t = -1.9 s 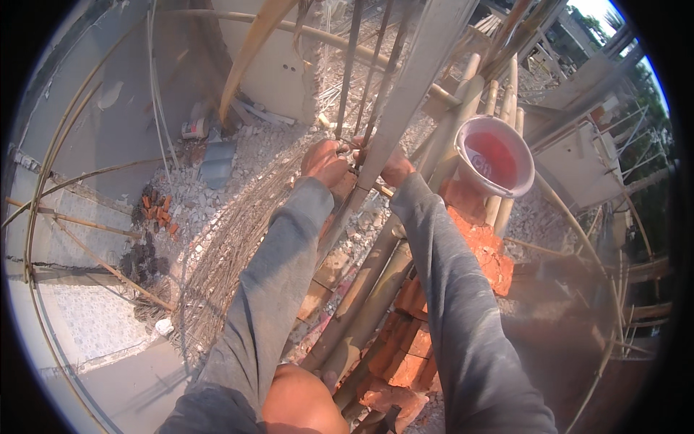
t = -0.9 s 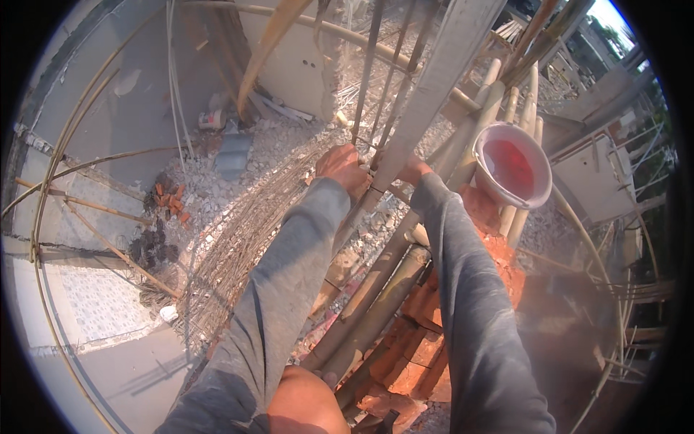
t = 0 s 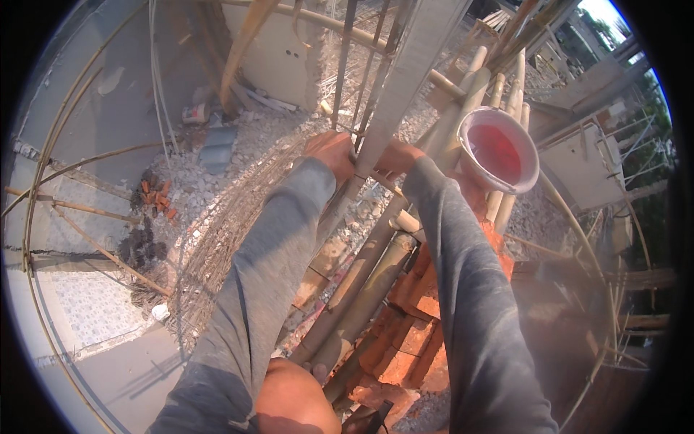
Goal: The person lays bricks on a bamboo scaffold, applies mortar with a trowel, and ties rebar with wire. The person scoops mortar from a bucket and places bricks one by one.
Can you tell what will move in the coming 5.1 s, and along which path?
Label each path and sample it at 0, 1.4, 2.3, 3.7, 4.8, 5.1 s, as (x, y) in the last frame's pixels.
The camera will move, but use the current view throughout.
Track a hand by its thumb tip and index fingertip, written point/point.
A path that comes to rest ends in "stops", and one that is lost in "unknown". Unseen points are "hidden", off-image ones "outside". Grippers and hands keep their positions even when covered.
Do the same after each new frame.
thin white string line: hidden (361, 176) (371, 174) (417, 87) (399, 104) (403, 113)
left hand: (352, 170)/(350, 161) (349, 158)/(343, 148) (368, 178)/(371, 181) (374, 91)/(373, 98) (355, 106)/(353, 109) (366, 104)/(358, 108)
right hand: (370, 163)/(371, 161) (371, 174)/(373, 178) (380, 163)/(380, 171) (451, 99)/(448, 94) (457, 126)/(442, 111) (447, 139)/(438, 122)

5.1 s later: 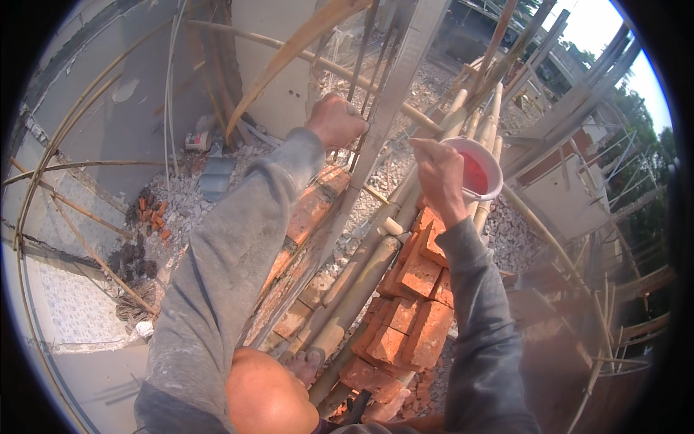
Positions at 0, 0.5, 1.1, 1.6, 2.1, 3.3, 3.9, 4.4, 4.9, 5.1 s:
thin white string line: (388, 132) (371, 145) (372, 139) (352, 130) (307, 129) (302, 187) (309, 183) (307, 185) (309, 192) (305, 191)
left hand: (363, 127)/(358, 130) (353, 131)/(345, 138) (363, 124)/(365, 119) (362, 136)/(364, 129) (342, 104)/(341, 102) (332, 74)/(330, 68) (325, 86)/(324, 82) (324, 97)/(325, 91) (321, 85)/(323, 83) (323, 79)/(323, 83)
right hand: (418, 149)/(412, 139) (392, 163)/(386, 150) (368, 162)/(368, 165) (348, 152)/(353, 145) (323, 154)/(318, 135) (341, 79)/(338, 67) (330, 83)/(324, 77) (339, 96)/(337, 92) (332, 67)/(333, 69) (325, 64)/(321, 64)

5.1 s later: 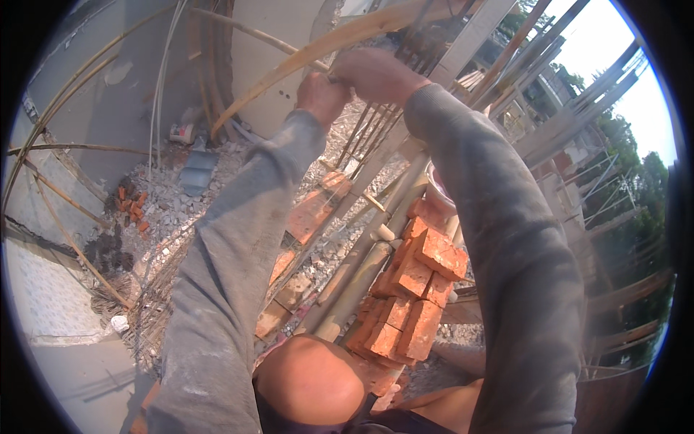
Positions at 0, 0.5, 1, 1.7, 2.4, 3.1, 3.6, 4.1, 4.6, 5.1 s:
thin white string line: (317, 195) (312, 221) (307, 246) (316, 234) (321, 222) (316, 224) (311, 222) (314, 216) (317, 210) (317, 193)
left hand: (344, 91)/(342, 95) (382, 91)/(360, 87) (398, 154)/(396, 161) (399, 141)/(404, 138) (395, 139)/(392, 143) (397, 140)/(395, 140) (396, 137)/(392, 132) (398, 138)/(397, 136) (398, 138)/(395, 134) (396, 140)/(393, 132)
right hand: (351, 79)/(346, 79) (346, 66)/(344, 60) (340, 83)/(332, 78) (338, 86)/(331, 83) (392, 81)/(392, 81) (386, 76)/(383, 74) (400, 79)/(398, 80) (399, 87)/(402, 90) (443, 110)/(440, 103) (395, 134)/(385, 131)

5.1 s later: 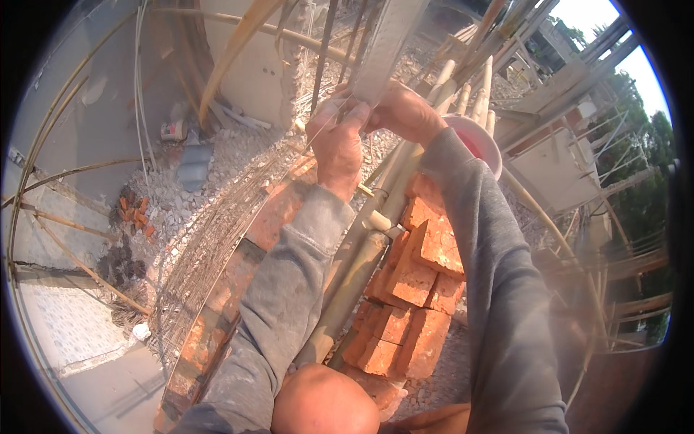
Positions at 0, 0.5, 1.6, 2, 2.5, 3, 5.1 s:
thin white string line: (271, 195) (272, 180) (275, 173) (275, 171) (271, 177) (267, 173) (259, 172)
left hand: (367, 107)/(363, 96) (363, 103)/(361, 95) (364, 105)/(359, 95) (363, 107)/(350, 87) (359, 107)/(358, 102) (354, 105)/(349, 97) (353, 109)/(353, 107)
right hand: (367, 98)/(354, 96) (374, 104)/(366, 108) (372, 95)/(365, 100) (370, 91)/(363, 97) (360, 117)/(357, 125) (358, 134)/(352, 137) (361, 146)/(342, 137)

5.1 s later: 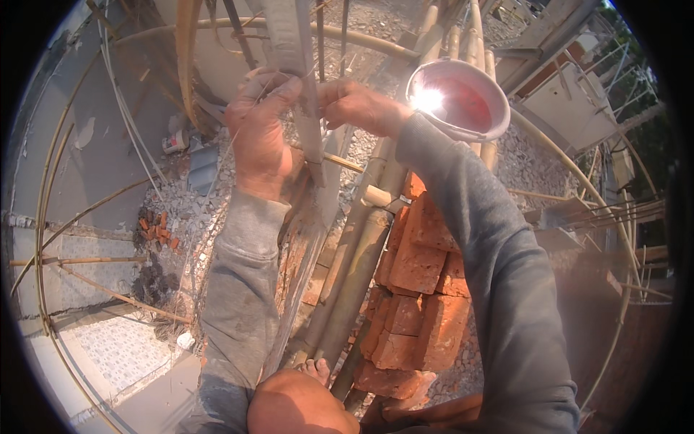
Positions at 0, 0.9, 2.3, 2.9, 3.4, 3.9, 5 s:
right hand: (327, 120)/(305, 115) (320, 123)/(309, 125) (310, 109)/(296, 110) (300, 94)/(287, 108) (318, 116)/(303, 113) (316, 121)/(299, 121) (307, 125)/(292, 112)

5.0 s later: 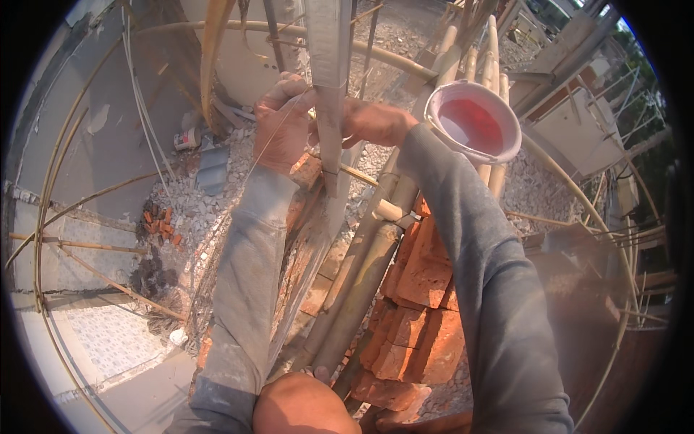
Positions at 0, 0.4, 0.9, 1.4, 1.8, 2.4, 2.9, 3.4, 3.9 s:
thin white string line: (244, 184) (246, 196) (250, 210) (251, 212) (249, 211) (261, 210) (260, 209) (266, 197) (267, 201)
left hand: (313, 95)/(314, 90) (303, 91)/(299, 77) (304, 94)/(305, 97) (316, 97)/(318, 100) (314, 98)/(320, 100) (320, 104)/(319, 99) (391, 140)/(394, 130) (390, 107)/(394, 112) (388, 115)/(393, 124)
right hand: (328, 135)/(313, 121) (331, 132)/(319, 124) (336, 120)/(324, 119) (340, 119)/(328, 118) (334, 111)/(326, 114) (377, 100)/(382, 100) (417, 115)/(418, 123) (422, 146)/(419, 126) (409, 137)/(408, 133)

